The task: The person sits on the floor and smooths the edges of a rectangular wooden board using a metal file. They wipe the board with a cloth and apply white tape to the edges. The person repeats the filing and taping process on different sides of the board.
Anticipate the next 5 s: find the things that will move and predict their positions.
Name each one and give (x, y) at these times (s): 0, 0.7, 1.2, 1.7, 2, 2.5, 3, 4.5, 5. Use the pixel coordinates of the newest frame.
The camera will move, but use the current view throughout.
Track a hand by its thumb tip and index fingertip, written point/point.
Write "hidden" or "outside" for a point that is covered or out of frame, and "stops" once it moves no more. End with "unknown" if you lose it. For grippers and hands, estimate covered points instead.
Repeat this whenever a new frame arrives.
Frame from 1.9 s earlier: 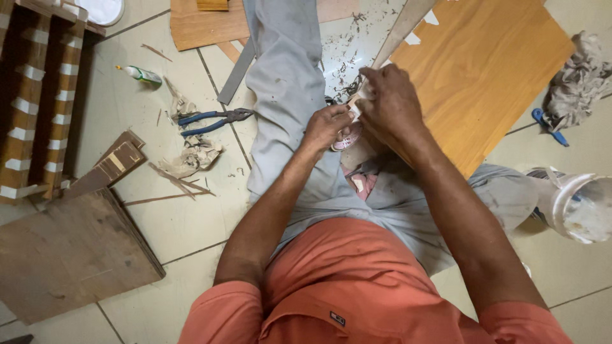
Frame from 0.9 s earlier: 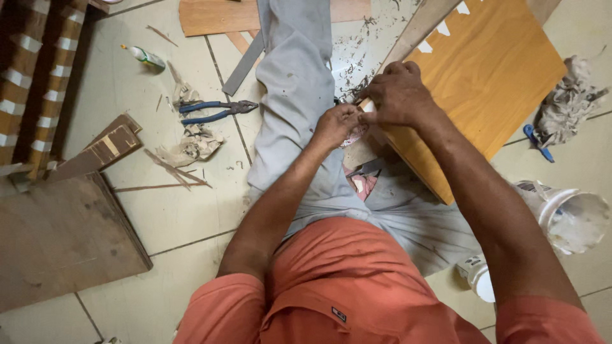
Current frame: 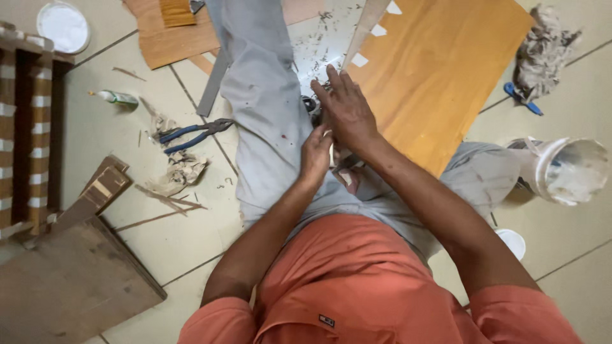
orange laminated wooden board: (435, 69) (435, 66) (433, 68) (426, 82) (432, 74) (430, 77) (428, 77) (430, 78) (417, 98)
roll of white tape: (335, 153) (341, 152) (342, 159) (341, 164) (337, 164) (337, 161) (339, 160) (329, 158) (369, 172)
left hand: (331, 134)/(332, 124) (345, 140)/(336, 125) (348, 133)/(350, 140) (347, 138)/(348, 145) (349, 135)/(346, 147) (353, 134)/(352, 141) (348, 133)/(352, 136) (324, 134)/(331, 135) (369, 179)/(375, 153)
right hand: (329, 116)/(318, 83) (351, 130)/(354, 129) (351, 127)/(354, 125) (349, 131)/(364, 115) (349, 130)/(357, 114) (348, 137)/(356, 115) (347, 138)/(353, 117) (346, 129)/(344, 111) (381, 174)/(381, 160)

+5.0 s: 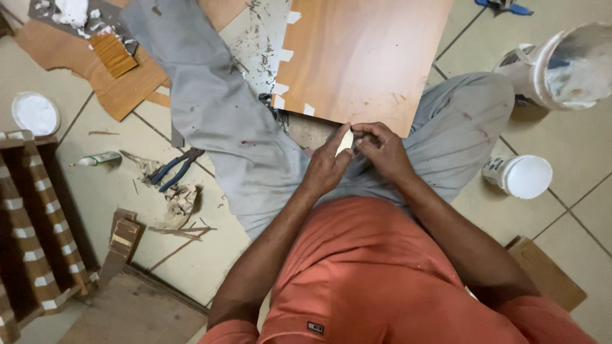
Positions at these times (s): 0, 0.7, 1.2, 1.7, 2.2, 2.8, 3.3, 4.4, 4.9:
orange laminated wooden board: (359, 50) (359, 50) (361, 55) (358, 62) (360, 49) (365, 48) (364, 33) (361, 52) (357, 62)
roll of white tape: (345, 145) (344, 156) (348, 156) (351, 157) (352, 153) (350, 149) (335, 159) (358, 167) (359, 166)
left hand: (348, 152)/(345, 124) (343, 159)/(329, 134) (341, 129)/(342, 136) (346, 131)/(346, 141) (347, 128)/(349, 128) (346, 114)/(350, 120) (323, 137)/(329, 139) (362, 139)/(366, 145) (361, 141)/(365, 141)
right hand: (360, 142)/(356, 128) (351, 140)/(356, 138) (340, 115)/(345, 110) (341, 119)/(344, 97) (345, 128)/(344, 97) (347, 122)/(343, 93) (335, 107)/(336, 89) (367, 128)/(371, 124) (363, 127)/(408, 80)

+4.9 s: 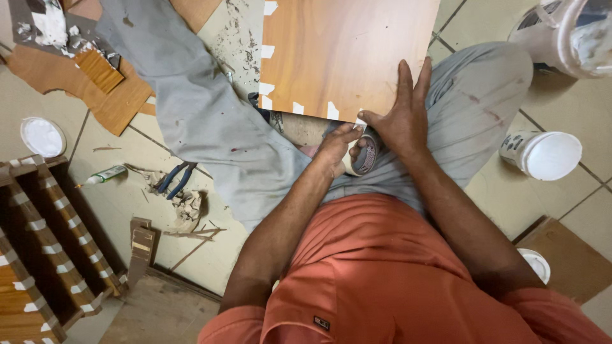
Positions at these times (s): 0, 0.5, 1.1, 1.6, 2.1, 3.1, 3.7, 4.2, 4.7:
orange laminated wooden board: (344, 46) (338, 17) (263, 70) (248, 70) (250, 68) (252, 83) (262, 92) (266, 94) (253, 87)
roll of white tape: (361, 155) (332, 151) (245, 193) (253, 192) (264, 185) (257, 206) (265, 197) (265, 207) (264, 210)
left hand: (361, 128)/(365, 127) (334, 127)/(341, 127) (245, 173)/(249, 177) (252, 167)/(257, 168) (258, 158)/(264, 162) (265, 214)/(252, 189) (269, 190)/(275, 188) (270, 189)/(275, 191) (272, 186)/(276, 191)
right hand: (359, 115)/(404, 59) (349, 109)/(397, 56) (302, 199)/(287, 151) (243, 177)/(222, 124) (247, 174)/(217, 116) (271, 200)/(266, 188) (271, 178)/(281, 174) (272, 181)/(280, 160) (270, 188)/(251, 146)

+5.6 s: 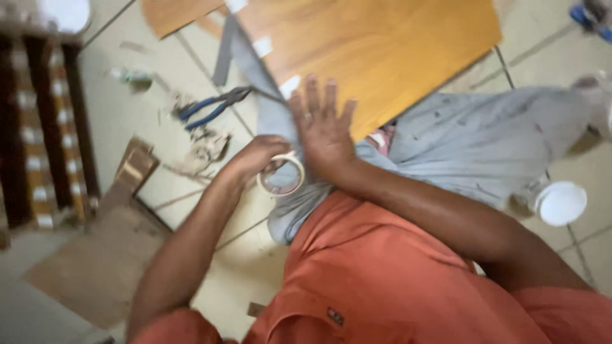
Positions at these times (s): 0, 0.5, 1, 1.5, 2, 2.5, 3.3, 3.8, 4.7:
orange laminated wooden board: (368, 43) (349, 37) (350, 33) (343, 51) (341, 57) (369, 12) outside outside outside
roll of white tape: (281, 175) (277, 142) (273, 128) (270, 127) (274, 126) (300, 114) (347, 64) (338, 70) (387, 96)
long dark metal file: hidden (437, 95) (437, 95) (437, 95) (437, 95) (437, 95) (439, 91) (436, 95) (534, 16)
left hand: (288, 148)/(290, 154) (277, 133)/(262, 115) (287, 122)/(270, 109) (283, 125)/(263, 104) (289, 124)/(269, 106) (316, 115)/(300, 93) (358, 64)/(349, 58) (338, 76)/(320, 42) (416, 76)/(432, 44)
right hand: (298, 126)/(295, 88) (419, 83)/(456, 66) (416, 81)/(419, 67) (378, 123)/(371, 107) (347, 151)/(333, 147) (410, 69)/(407, 57) (432, 63)/(478, 43) (453, 59)/(491, 47) outside

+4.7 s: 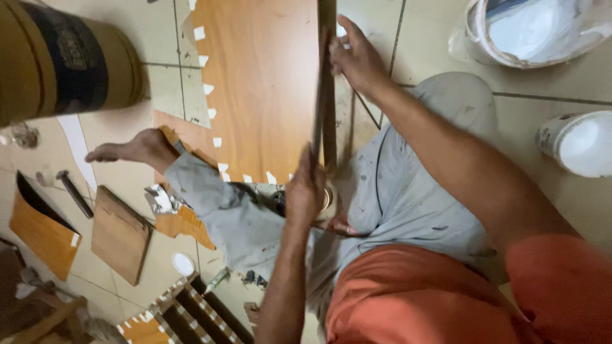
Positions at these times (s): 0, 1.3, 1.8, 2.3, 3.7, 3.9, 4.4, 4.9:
long dark metal file: (318, 100) (304, 14) (321, 19) outside (307, 4) outside (302, 4) (313, 28)
left hand: (320, 169)/(307, 144) (291, 87)/(283, 50) (307, 88)/(303, 54) (284, 73)/(279, 35) (294, 80)/(289, 43) (289, 76)/(283, 37) (289, 85)/(284, 45) (304, 100)/(298, 69)
right hand: (333, 48)/(339, 20) outside/(327, 2) (339, 14)/outside outside unknown

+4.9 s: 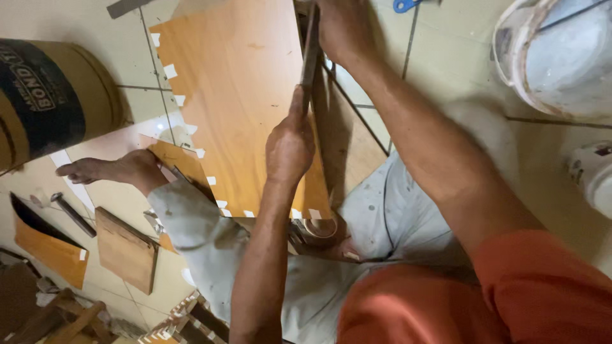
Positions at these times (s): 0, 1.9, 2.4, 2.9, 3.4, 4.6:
long dark metal file: (309, 59) (299, 29) (278, 42) (275, 44) (280, 43) (280, 39)
left hand: (303, 123)/(293, 90) (287, 100)/(280, 59) (269, 115)/(257, 79) (210, 122)/(174, 98) (273, 118)/(260, 80) (276, 108)/(264, 73)

